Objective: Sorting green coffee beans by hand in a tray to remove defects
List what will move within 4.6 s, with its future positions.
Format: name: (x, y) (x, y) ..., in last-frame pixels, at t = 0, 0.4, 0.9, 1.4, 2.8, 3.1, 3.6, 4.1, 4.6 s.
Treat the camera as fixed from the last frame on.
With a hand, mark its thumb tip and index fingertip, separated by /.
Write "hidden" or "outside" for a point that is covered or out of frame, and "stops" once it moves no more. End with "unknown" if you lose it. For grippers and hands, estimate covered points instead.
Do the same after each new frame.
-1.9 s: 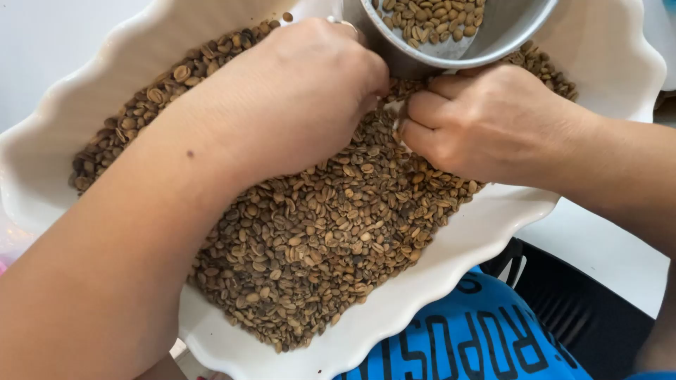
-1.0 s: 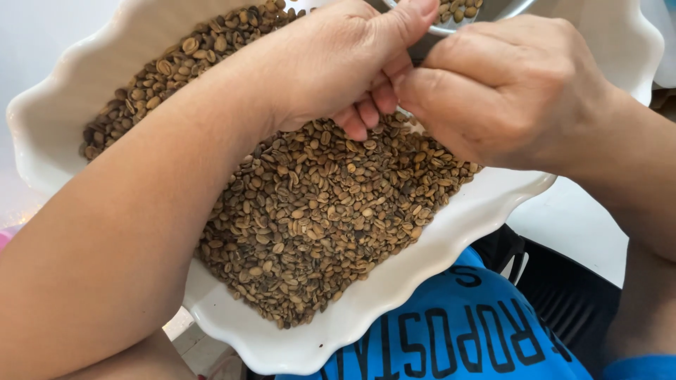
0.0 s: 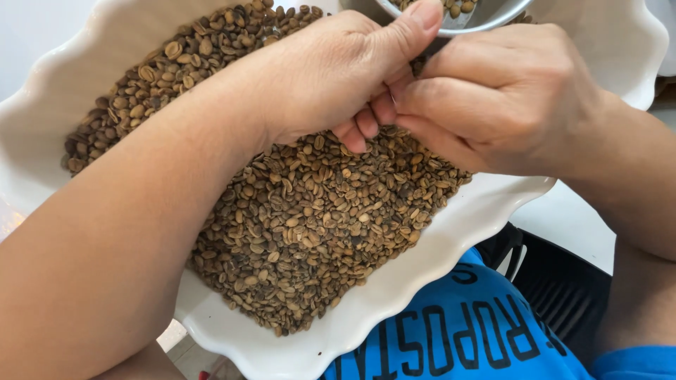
small handful of green coffee beans: hidden hidden (366, 77) (365, 79) (365, 73) (362, 72) (361, 72) (387, 123) (383, 129)
left hand: (437, 7)/(403, 114) (427, 3)/(398, 94) (418, 5)/(407, 83) outside/(411, 87) outside/(410, 84) (413, 5)/(403, 84) (406, 16)/(400, 85) (459, 45)/(421, 150) (449, 15)/(418, 147)
right hand: (397, 122)/(399, 108) (433, 118)/(427, 120) (414, 118)/(436, 131) (422, 105)/(425, 116) (438, 118)/(444, 127) (452, 141)/(467, 145) (423, 156)/(452, 167) (425, 130)/(457, 134) (405, 122)/(428, 125)

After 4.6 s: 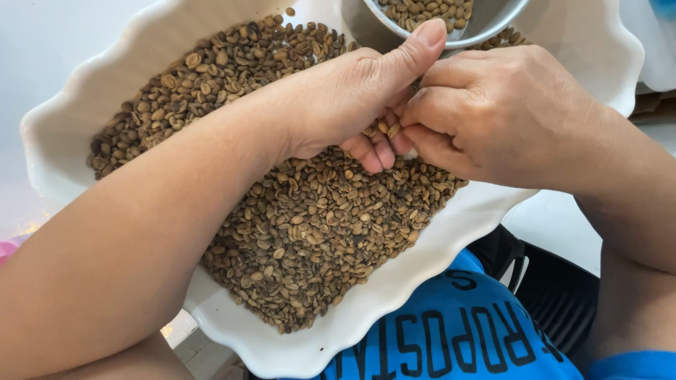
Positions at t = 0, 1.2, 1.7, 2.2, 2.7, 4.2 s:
small handful of green coffee beans: (382, 128) (384, 116) (394, 123) (387, 115) (384, 109) (369, 84)
left hand: (438, 24)/(415, 146) (437, 34)/(419, 127) (448, 38)/(435, 144) (437, 38)/(420, 126) (440, 28)/(418, 126) (415, 5)/(402, 99)
right hand: (403, 124)/(424, 127) (443, 148)/(467, 156) (424, 93)/(465, 131) (442, 186)/(467, 178) (494, 129)/(527, 150) (461, 94)/(480, 102)

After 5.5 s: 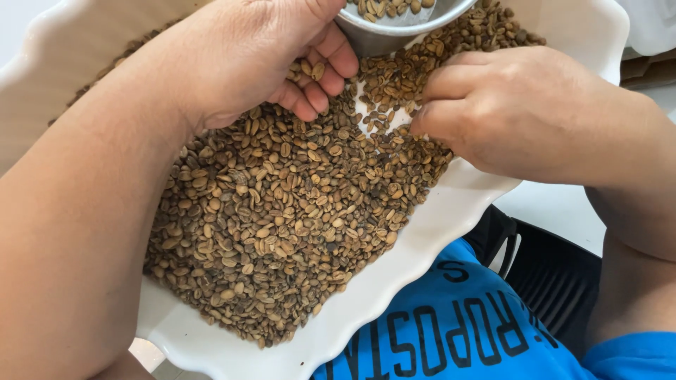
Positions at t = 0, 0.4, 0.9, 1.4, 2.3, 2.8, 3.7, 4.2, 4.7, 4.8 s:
small handful of green coffee beans: (305, 70) (304, 69) (303, 66) (301, 64) (299, 62) (299, 58) (298, 54) stops
left hand: outside/(348, 73) outside/(348, 73) outside/(346, 74) outside/(344, 71) outside/(341, 68) outside/(343, 65) (317, 18)/(341, 59) stops
right hand: (443, 122)/(425, 129) (438, 88)/(431, 109) (434, 102)/(437, 117) (410, 168)/(395, 161) (510, 128)/(496, 123) unknown

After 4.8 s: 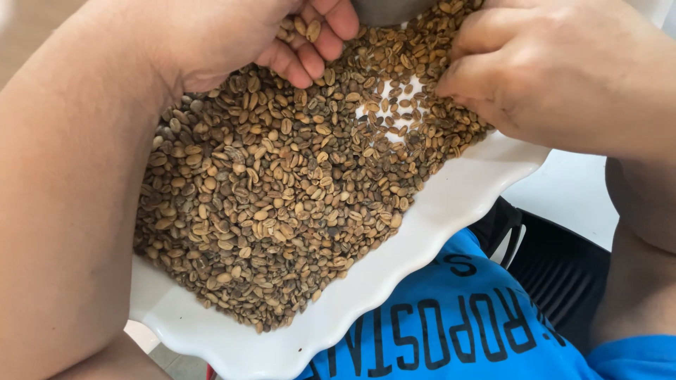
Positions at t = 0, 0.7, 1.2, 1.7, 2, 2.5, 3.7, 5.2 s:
small handful of green coffee beans: (299, 28) (331, 62) (357, 77) (381, 100) (371, 86) (367, 84) (371, 96) (356, 80)
left hand: outside/(349, 42) outside/(371, 77) outside/(394, 92) (427, 0)/(425, 116) (420, 7)/(410, 104) (415, 8)/(404, 98) outside/(414, 116) (397, 6)/(397, 94)
right hand: (477, 69)/(476, 91) (478, 72)/(472, 76) (437, 93)/(458, 100) (506, 70)/(501, 77) (492, 112)/(455, 98) (448, 122)/(432, 124) (416, 57)/(411, 82) (506, 89)/(509, 99)

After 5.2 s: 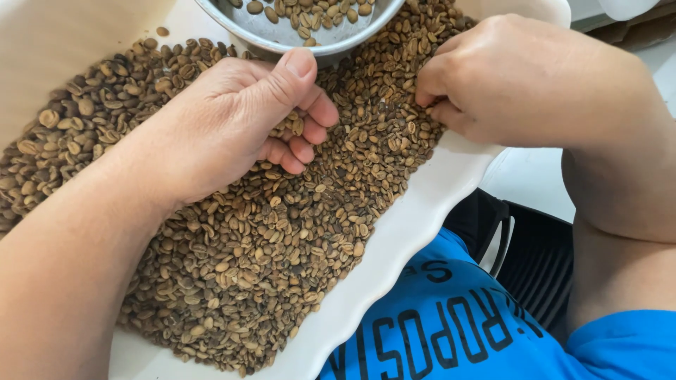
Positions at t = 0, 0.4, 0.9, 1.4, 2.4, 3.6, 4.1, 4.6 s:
small handful of green coffee beans: (288, 125) (281, 120) (269, 110) (268, 108) (267, 110) (273, 117) (254, 104) (216, 87)
left hand: (308, 58)/(334, 129) (303, 46)/(328, 124) (284, 32)/(319, 114) (282, 35)/(317, 112) (284, 37)/(314, 114) (302, 67)/(316, 118) (285, 49)/(297, 105) (252, 32)/(263, 83)
right hand: (446, 103)/(452, 112) (435, 80)/(421, 79) (431, 108)/(381, 111) (437, 43)/(396, 18) (391, 64)/(401, 69) (407, 89)/(398, 82) (383, 79)/(350, 61) (375, 102)/(357, 96)

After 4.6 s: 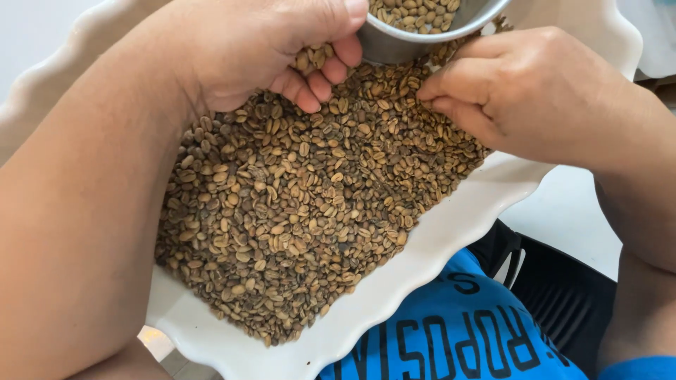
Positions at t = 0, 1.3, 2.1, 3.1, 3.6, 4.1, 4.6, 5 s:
small handful of green coffee beans: (312, 57) (321, 81) (319, 56) (324, 52) (319, 35) stops
left hand: (360, 11)/(353, 61) (359, 3)/(362, 93) (340, 30)/(357, 71) (345, 37)/(357, 64) (332, 11)/(356, 43) (333, 17)/(354, 48) (333, 18)/(350, 49) (321, 20)/(353, 43)
right hand: (443, 99)/(427, 91) (394, 93)/(395, 96) (354, 127)/(372, 128) (348, 126)/(369, 131) (378, 121)/(352, 102) (373, 118)/(357, 116) (359, 145)/(372, 141) (352, 138)/(321, 120)

